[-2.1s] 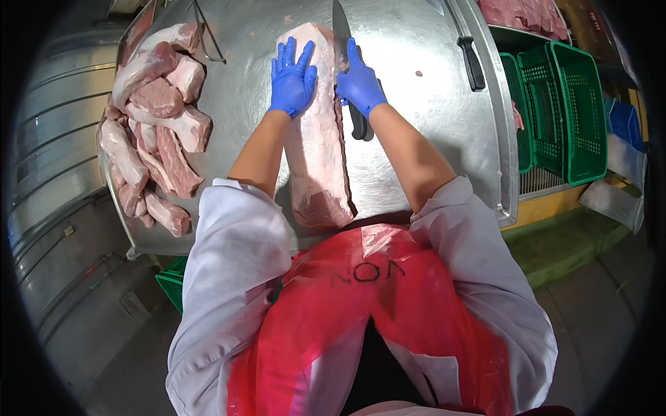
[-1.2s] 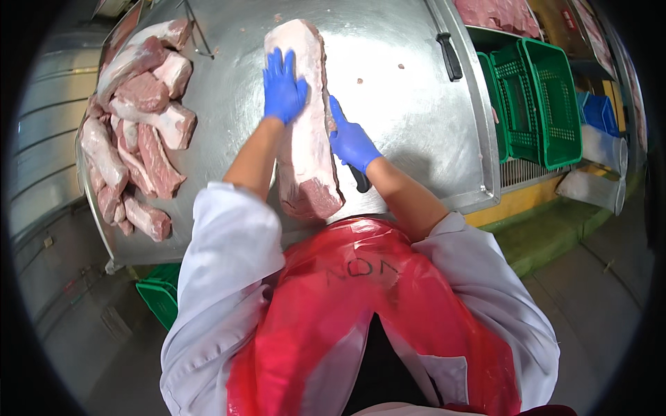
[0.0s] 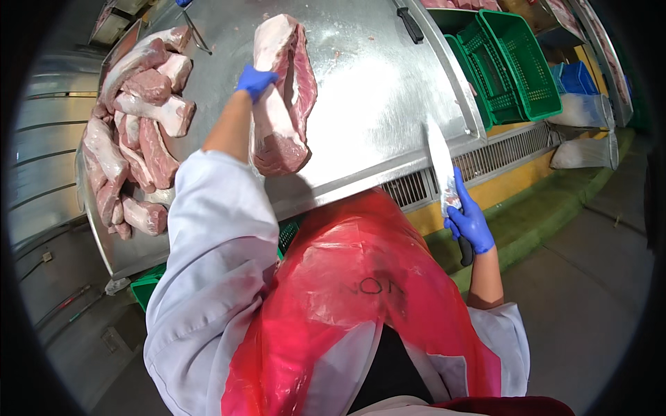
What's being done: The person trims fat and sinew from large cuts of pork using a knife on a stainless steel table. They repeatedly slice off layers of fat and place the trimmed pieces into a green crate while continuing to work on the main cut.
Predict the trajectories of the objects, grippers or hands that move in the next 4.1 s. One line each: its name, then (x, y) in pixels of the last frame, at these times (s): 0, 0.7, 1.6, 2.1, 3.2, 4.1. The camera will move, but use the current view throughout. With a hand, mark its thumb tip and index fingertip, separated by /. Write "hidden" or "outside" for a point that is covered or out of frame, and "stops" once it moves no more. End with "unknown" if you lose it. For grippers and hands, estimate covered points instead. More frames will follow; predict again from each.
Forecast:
large black-handled butcher knife: (448, 189) (453, 110) (312, 173) (285, 199) (314, 50) (353, 66)
long pork loin: (281, 96) (282, 108) (273, 114) (273, 114) (270, 109) (298, 103)
long thick strip of pork: (304, 85) (328, 88) (195, 161) (141, 298) hidden hidden
left hand: (277, 79)/(260, 71) (331, 116)/(318, 107) (155, 135)/(165, 125) (107, 320)/(103, 297) (281, 184)/(265, 162) (285, 70)/(279, 76)
right hand: (451, 212)/(457, 172) (457, 128)/(457, 94) (306, 173)/(282, 159) (285, 203)/(262, 202) (314, 53)/(304, 34) (355, 79)/(352, 48)

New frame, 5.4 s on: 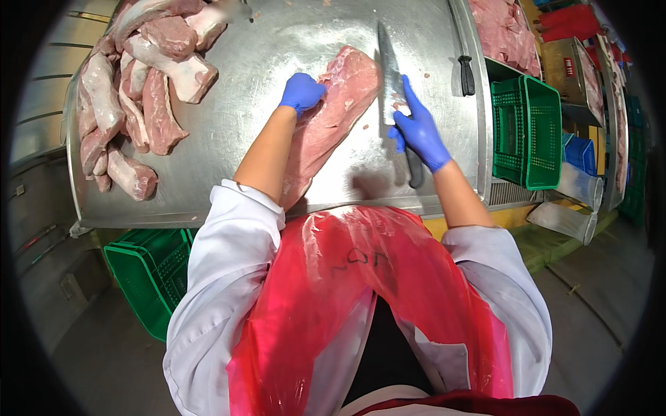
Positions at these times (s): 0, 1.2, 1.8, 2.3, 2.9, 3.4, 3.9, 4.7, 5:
large black-handled butcher knife: (398, 105) (345, 162) (321, 156) (313, 202) (414, 139) (437, 173) (427, 159) (446, 175) (449, 190)
long pork loin: (328, 120) (313, 128) (313, 128) (313, 128) (313, 128) (314, 118) (311, 125) (309, 108) (321, 109)
short strip of pork trimming: hidden (297, 91) (267, 107) (175, 198) hidden hidden hidden hidden hidden
left hand: (324, 91)/(317, 95) (292, 69)/(297, 72) (250, 86)/(252, 87) (143, 216)/(137, 197) (241, 196)/(227, 187) (337, 105)/(347, 94) (215, 205)/(218, 195) (322, 89)/(303, 85) (337, 86)/(320, 80)
right hand: (397, 114)/(405, 79) (339, 157)/(332, 124) (312, 151)/(299, 121) (316, 203)/(289, 182) (416, 152)/(419, 116) (435, 189)/(447, 158) (427, 177)/(434, 144) (444, 191)/(455, 160) (447, 203)/(462, 176)

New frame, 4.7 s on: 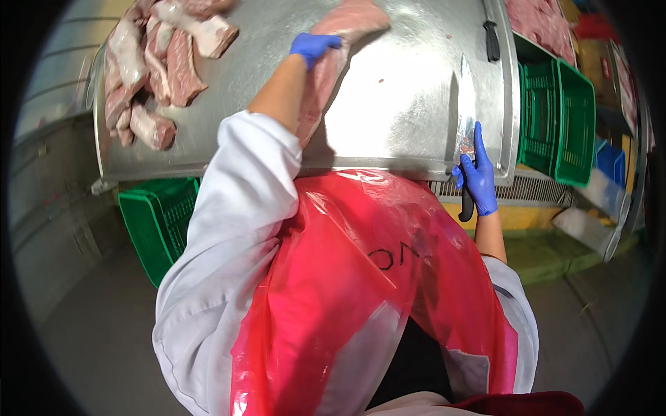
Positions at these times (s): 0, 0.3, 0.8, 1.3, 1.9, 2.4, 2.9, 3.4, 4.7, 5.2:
large black-handled butcher knife: (466, 139) (469, 159) (445, 113) (390, 94) (351, 107) (331, 109) (417, 138) (474, 158) (404, 92) (391, 105)
long pork loin: (327, 62) (336, 62) (332, 45) (326, 39) (327, 45) (323, 47) (324, 47) (333, 39) (346, 47) (346, 47)
left hand: (339, 43)/(323, 41) (352, 39)/(337, 34) (328, 92)/(326, 92) (306, 85)/(303, 86) (301, 88)/(302, 87) (298, 91)/(292, 92) (231, 170)/(221, 161) (333, 55)/(302, 30) (369, 33)/(366, 12) (364, 30)/(361, 9)
right hand: (463, 157)/(477, 125) (466, 172)/(484, 146) (445, 126)/(453, 93) (393, 109)/(388, 77) (363, 117)/(343, 92) (344, 116)/(318, 94) (421, 142)/(405, 107) (469, 176)/(485, 147) (407, 103)/(417, 69) (392, 119)/(399, 85)

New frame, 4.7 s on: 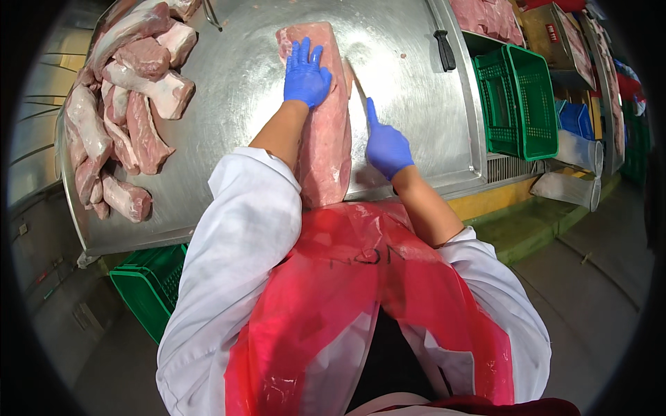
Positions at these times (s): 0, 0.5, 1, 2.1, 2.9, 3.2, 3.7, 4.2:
large black-handled butcher knife: (370, 123) (359, 137) (427, 167) (449, 120) (473, 170) (463, 160) (374, 128) (378, 146)
long pork loin: (324, 116) (324, 116) (324, 116) (300, 103) (365, 139) (353, 137) (344, 130) (341, 131)
left hand: (325, 68)/(318, 46) (319, 66)/(312, 43) (338, 88)/(343, 68) (311, 98)/(263, 93) (358, 168)/(354, 152) (366, 137)/(363, 131) (353, 120)/(350, 115) (354, 111)/(349, 109)
right hand: (375, 133)/(378, 97) (363, 150)/(363, 115) (426, 186)/(440, 155) (449, 147)/(460, 114) (468, 186)/(486, 163) (459, 177)/(476, 148) (384, 141)/(383, 111) (382, 162)/(381, 127)

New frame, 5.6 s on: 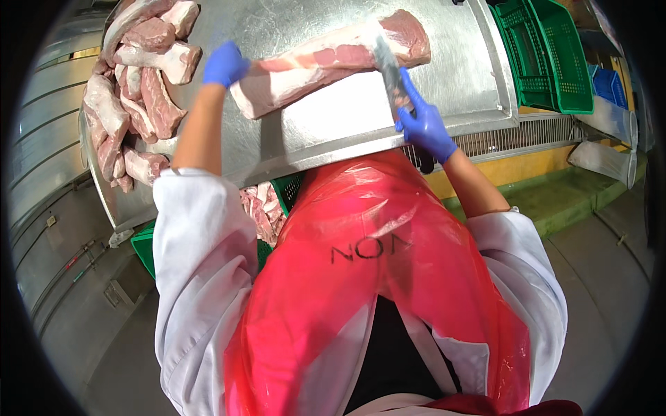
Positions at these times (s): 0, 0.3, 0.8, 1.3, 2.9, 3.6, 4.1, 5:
large black-handled butcher knife: (400, 102) (364, 57) (328, 78) (310, 106) (399, 52) (400, 21) (394, 75) (419, 35)
white strip of pork fat: hidden hidden (304, 53) (261, 69) (541, 16) hidden hidden hidden
left hand: (259, 48)/(249, 42) (303, 68)/(300, 57) (299, 33)/(296, 21) (246, 20)/(246, 14) unknown
right hand: (402, 108)/(403, 72) (361, 69)/(365, 31) (325, 79)/(322, 45) (305, 104)/(297, 74) (396, 69)/(412, 34) (406, 30)/(403, 1) (392, 86)/(404, 52) (412, 49)/(429, 20)

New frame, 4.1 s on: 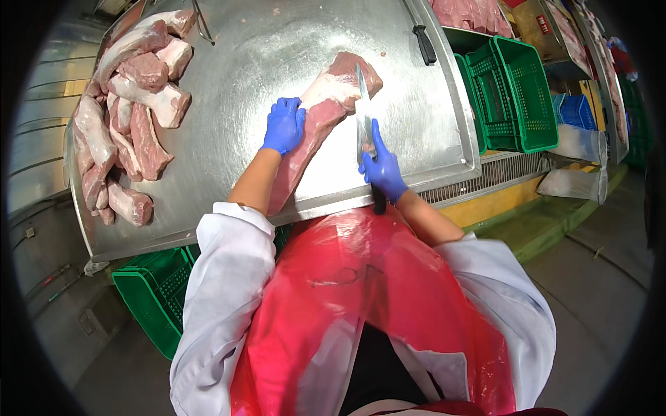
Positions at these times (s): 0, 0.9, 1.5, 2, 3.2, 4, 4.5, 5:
large black-handled butcher knife: (367, 137) (391, 99) (335, 111) (324, 116) (305, 171) (305, 207) (251, 195) (321, 112)
long pork loin: (314, 123) (312, 111) (297, 121) (296, 126) (302, 120) stops
long thin strip of fat and sinew: hidden hidden hidden (316, 69) (236, 125) (164, 222) (126, 280) (441, 69)
left hand: (302, 111)/(298, 101) (326, 84)/(315, 84) (322, 64)/(312, 67) (317, 54)/(318, 60) (181, 70)/(180, 77) (75, 183)/(73, 181) unknown
right hand: (365, 148)/(376, 115) (384, 113)/(401, 84) (330, 119)/(338, 85) (319, 124)/(325, 88) (317, 180)/(299, 152) (306, 207)/(285, 183) (260, 199)/(238, 177) (323, 125)/(319, 90)

